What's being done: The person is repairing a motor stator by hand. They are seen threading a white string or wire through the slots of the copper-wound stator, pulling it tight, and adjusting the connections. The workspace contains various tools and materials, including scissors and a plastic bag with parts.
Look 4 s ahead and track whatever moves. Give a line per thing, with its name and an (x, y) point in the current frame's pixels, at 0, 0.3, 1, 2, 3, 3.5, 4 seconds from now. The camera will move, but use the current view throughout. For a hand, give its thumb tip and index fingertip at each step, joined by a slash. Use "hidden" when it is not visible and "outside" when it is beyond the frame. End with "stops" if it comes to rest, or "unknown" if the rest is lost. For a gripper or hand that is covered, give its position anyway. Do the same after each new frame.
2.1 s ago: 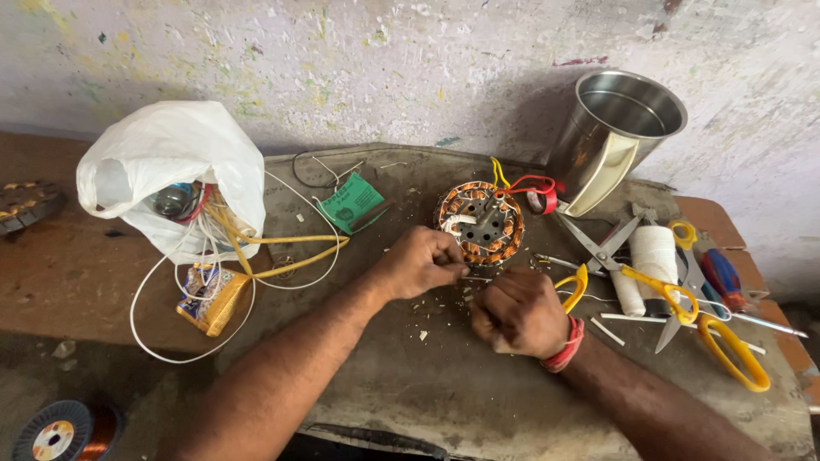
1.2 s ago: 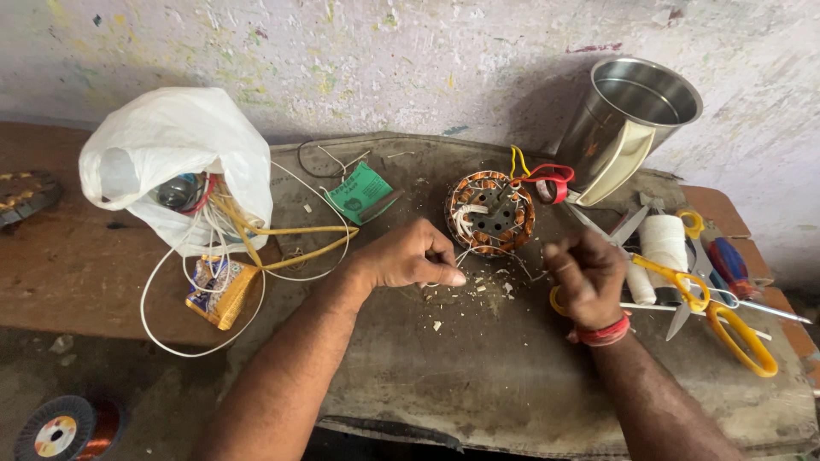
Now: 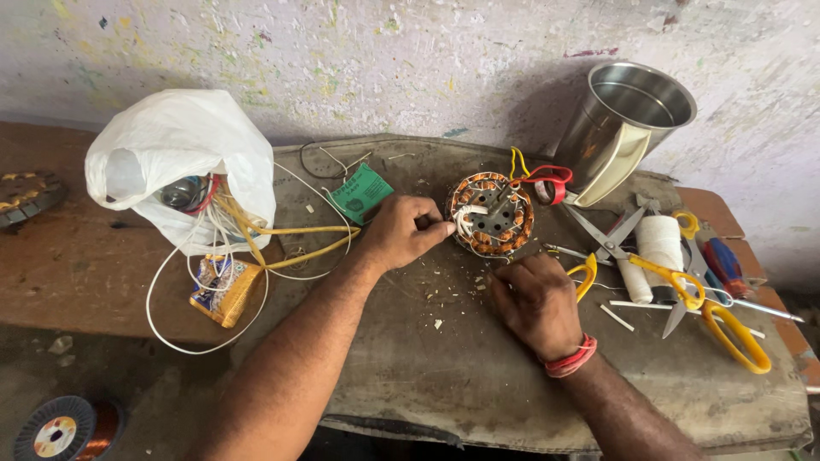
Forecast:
white lacing string: (484, 271) (529, 295) (507, 342) (477, 308) stops
left hand: (449, 227)/(437, 229) (481, 275)/(488, 252) (459, 283)/(450, 281) (452, 232)/(438, 237) (450, 233)/(435, 240) (449, 233)/(434, 239) (473, 253)/(467, 258)
right hand: (493, 279)/(501, 276) (556, 254)/(555, 257) (583, 240)/(583, 248) (493, 271)/(502, 270) stops

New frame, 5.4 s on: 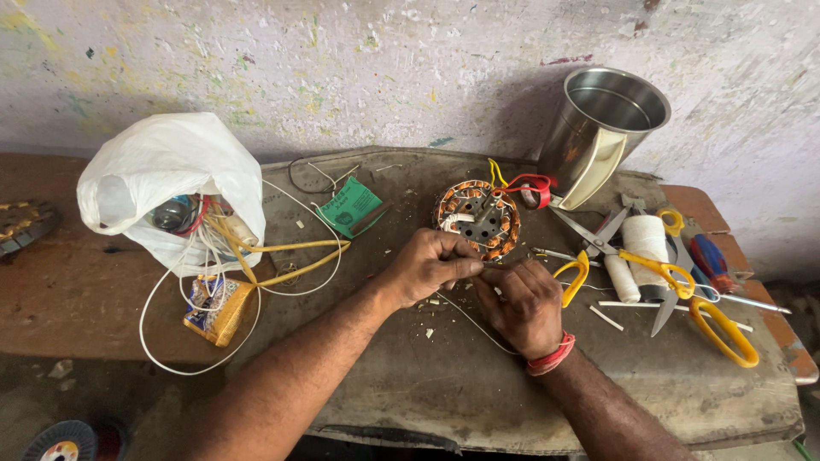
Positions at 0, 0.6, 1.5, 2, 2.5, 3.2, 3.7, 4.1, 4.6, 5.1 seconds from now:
left hand: (477, 268)/(479, 266) (441, 228)/(435, 225) (444, 234)/(440, 233) (443, 235)/(440, 235) (444, 237)/(441, 238) (445, 241)/(441, 240) (446, 242)/(441, 241) (447, 245)/(443, 242) (450, 248)/(446, 244) (459, 255)/(453, 253)

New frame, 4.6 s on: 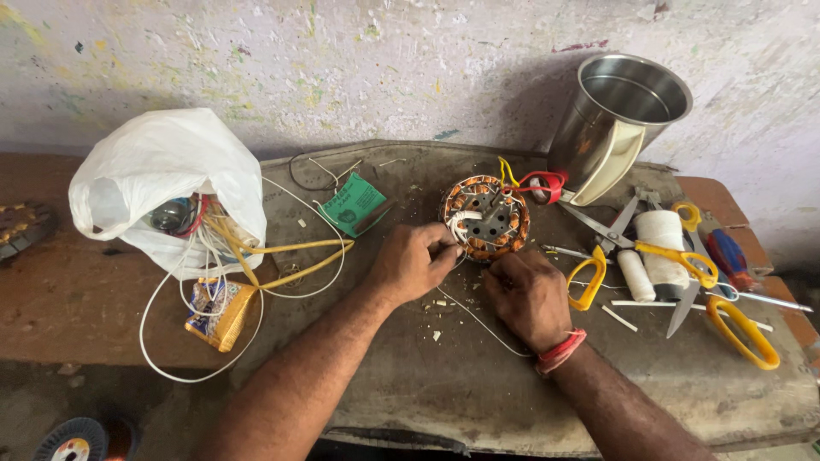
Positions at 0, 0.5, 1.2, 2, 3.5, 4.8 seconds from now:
white lacing string: (475, 319) (480, 321) (485, 320) (464, 305) (472, 313) (481, 322)
left hand: (457, 249)/(453, 244) (466, 256)/(459, 253) (481, 279)/(482, 280) (471, 252)/(467, 251) (456, 239)/(454, 240) (485, 246)/(486, 235)
right hand: (488, 276)/(499, 271) (486, 273)/(493, 266) (482, 289)/(489, 280) (489, 298)/(489, 291) (488, 272)/(496, 268) (489, 270)/(498, 263)

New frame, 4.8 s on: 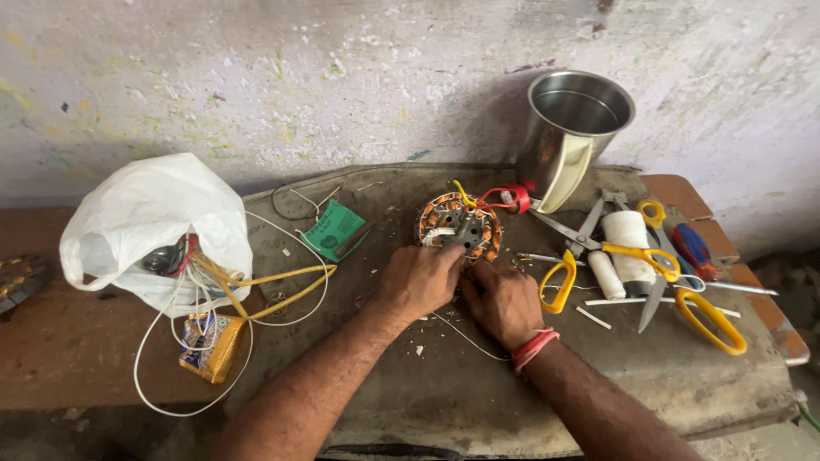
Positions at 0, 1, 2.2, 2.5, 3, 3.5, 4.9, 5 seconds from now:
white lacing string: (461, 334) (470, 338) (461, 300) (451, 310) (456, 317) (470, 320) (447, 362) (447, 357)
left hand: (459, 261)/(460, 250) (445, 270)/(439, 259) (448, 327)/(446, 324) (448, 321)/(444, 318) (438, 309)/(438, 332) (474, 362)/(468, 356) (447, 283)/(453, 275) (446, 283)/(451, 274)
right hand: (466, 283)/(474, 276) (469, 278)/(478, 256) (491, 303)/(481, 279) (459, 316)/(452, 300) (454, 417)/(431, 388) (475, 291)/(467, 309) (482, 281)/(468, 285) (480, 282)/(463, 288)

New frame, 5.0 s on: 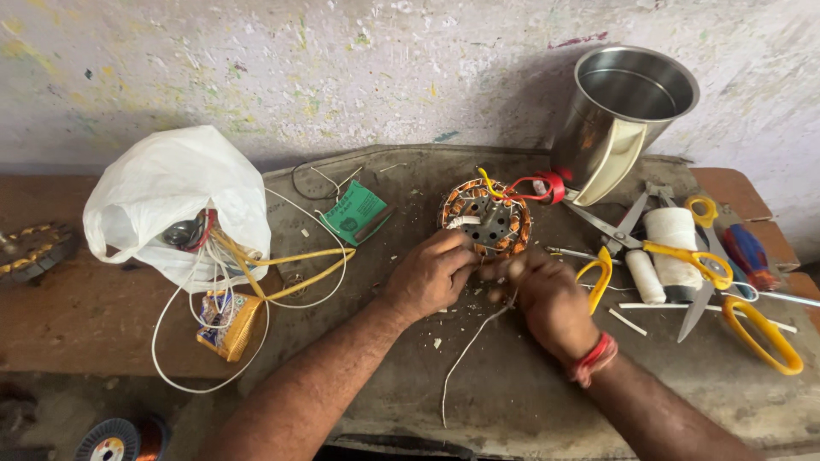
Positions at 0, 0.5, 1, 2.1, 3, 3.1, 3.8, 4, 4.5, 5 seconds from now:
white lacing string: (466, 347) (466, 347) (467, 341) (486, 339) (485, 332) (484, 333) (483, 340) (483, 341) (486, 336) (488, 332)
left hand: (470, 271)/(475, 262) (472, 273)/(481, 254) (477, 273)/(476, 260) (476, 273)/(474, 259) (473, 273)/(472, 261) (474, 271)/(470, 262) (477, 252)/(471, 230) (494, 234)/(479, 193) (488, 199)/(482, 183) (474, 200)/(471, 180)
right hand: (506, 273)/(488, 277) (491, 317)/(488, 310) (497, 302)/(499, 298) (528, 268)/(522, 282) (518, 278)/(515, 290) (517, 272)/(517, 286) (521, 267)/(523, 275) (516, 272)/(519, 276) (502, 287)/(493, 281) (500, 295)/(490, 297)

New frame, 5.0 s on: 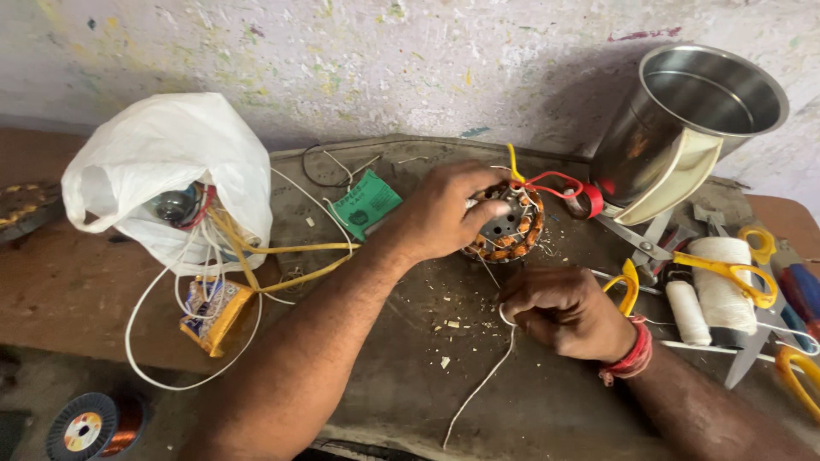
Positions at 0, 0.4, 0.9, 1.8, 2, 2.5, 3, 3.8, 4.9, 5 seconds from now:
white lacing string: (504, 355) (541, 381) (601, 291) (542, 323) (541, 324) (538, 325) (542, 325) (538, 327) (511, 324) (514, 325)
left hand: (503, 204)/(503, 181) (514, 305)/(513, 301) (504, 320)/(515, 325) (563, 279)/(559, 226) (552, 276)/(550, 248) (547, 260)/(536, 258) (556, 256)/(549, 231) (545, 242)/(537, 243) (531, 246)/(525, 253) (534, 248)/(532, 251)
right hand: (521, 315)/(510, 316) (584, 339)/(587, 339) unknown

